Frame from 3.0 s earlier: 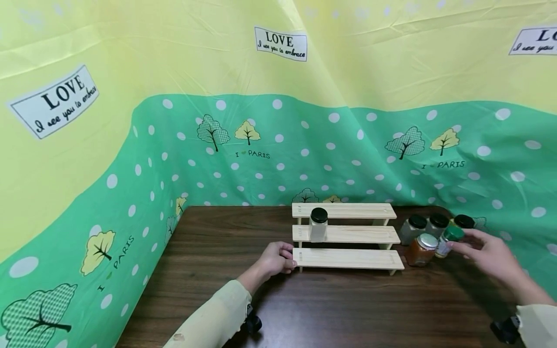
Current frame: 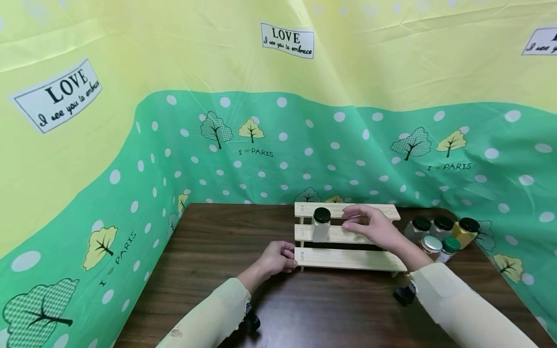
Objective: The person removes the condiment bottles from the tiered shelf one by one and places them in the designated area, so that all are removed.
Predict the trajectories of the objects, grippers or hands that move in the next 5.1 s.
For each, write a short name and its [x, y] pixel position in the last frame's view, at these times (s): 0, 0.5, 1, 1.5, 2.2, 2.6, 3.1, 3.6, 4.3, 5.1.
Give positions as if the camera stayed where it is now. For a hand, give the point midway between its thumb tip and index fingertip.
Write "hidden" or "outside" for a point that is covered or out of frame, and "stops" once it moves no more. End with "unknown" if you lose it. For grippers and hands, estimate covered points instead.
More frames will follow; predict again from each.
black-lidded glass jar of white powder: [321, 223] [321, 223] [320, 224] [322, 224] [352, 218] [391, 212] [429, 213] [467, 221] [479, 242] [467, 255]
right hand: [353, 219] [337, 223] [334, 222] [335, 223] [368, 213] [411, 206] [451, 208] [485, 215] [499, 233] [489, 246]

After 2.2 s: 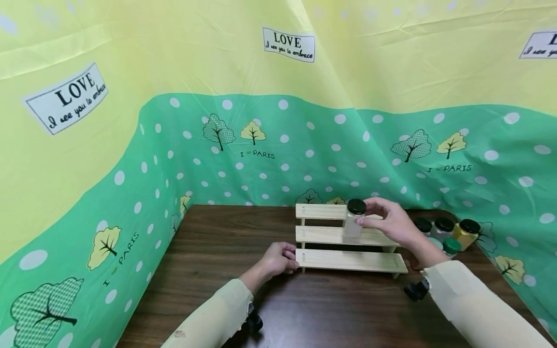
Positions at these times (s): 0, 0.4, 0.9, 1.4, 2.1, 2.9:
black-lidded glass jar of white powder: [353, 219] [391, 213] [430, 214] [467, 223] [480, 244] [468, 256]
right hand: [369, 214] [411, 207] [451, 209] [485, 216] [500, 234] [490, 248]

